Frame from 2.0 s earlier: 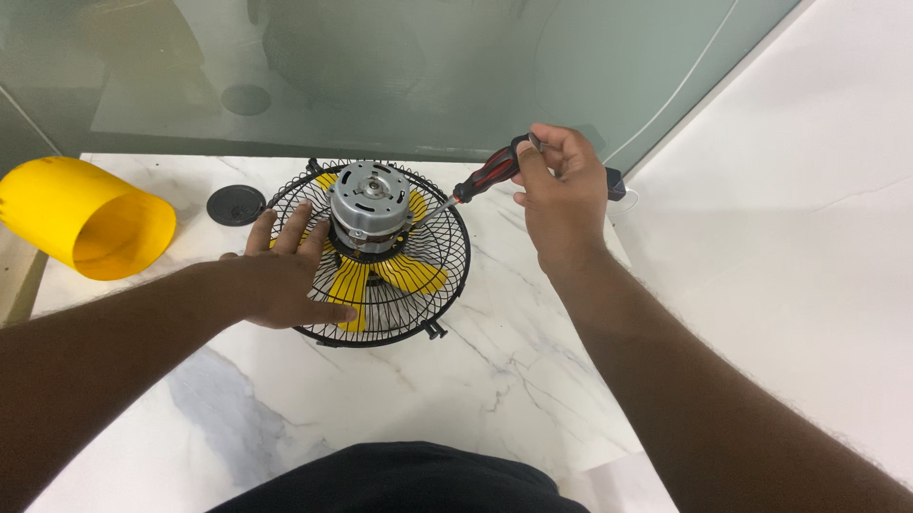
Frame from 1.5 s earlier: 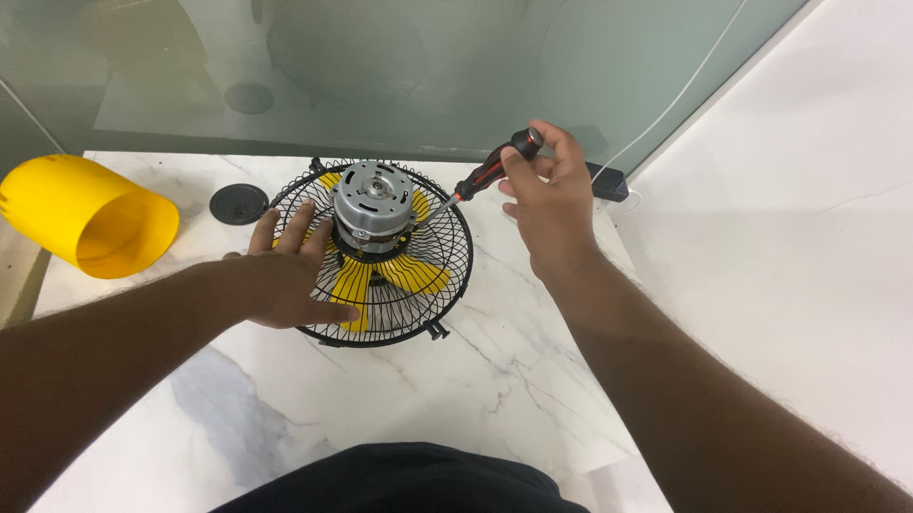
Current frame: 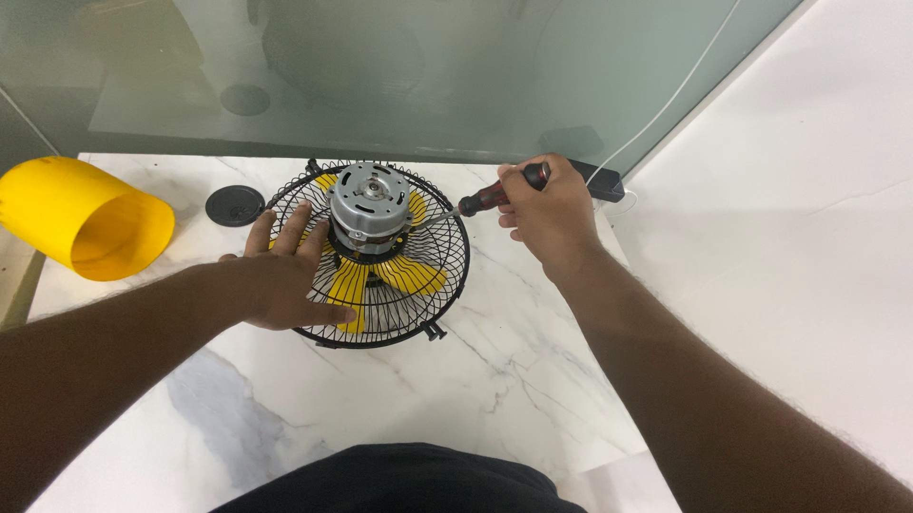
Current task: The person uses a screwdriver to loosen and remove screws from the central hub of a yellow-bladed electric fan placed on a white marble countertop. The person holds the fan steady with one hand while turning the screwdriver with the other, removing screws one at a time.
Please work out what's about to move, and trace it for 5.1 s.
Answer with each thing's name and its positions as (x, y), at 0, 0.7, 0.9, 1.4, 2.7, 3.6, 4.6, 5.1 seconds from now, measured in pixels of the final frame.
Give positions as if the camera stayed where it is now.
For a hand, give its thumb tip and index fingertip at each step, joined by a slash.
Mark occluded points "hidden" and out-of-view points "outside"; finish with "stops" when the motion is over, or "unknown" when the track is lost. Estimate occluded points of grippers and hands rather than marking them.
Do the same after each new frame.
right hand: (505, 172)/(516, 175) (493, 185)/(516, 167) (498, 171)/(517, 181) (500, 178)/(511, 168) (486, 200)/(515, 162) (490, 176)/(509, 167) (502, 176)/(517, 175) (497, 166)/(514, 174)

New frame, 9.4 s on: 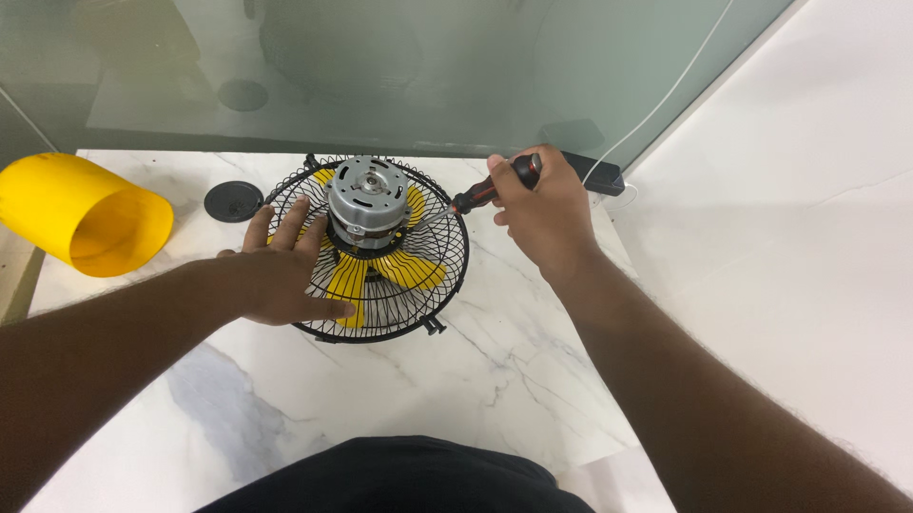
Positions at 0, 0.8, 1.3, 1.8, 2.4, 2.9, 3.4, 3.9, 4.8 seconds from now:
right hand: (491, 167)/(509, 173) (492, 187)/(522, 156) (492, 187)/(513, 167) (491, 186)/(513, 155) (496, 177)/(525, 160) (498, 170)/(515, 183) (487, 175)/(518, 164) (484, 191)/(518, 147) (494, 178)/(523, 158)

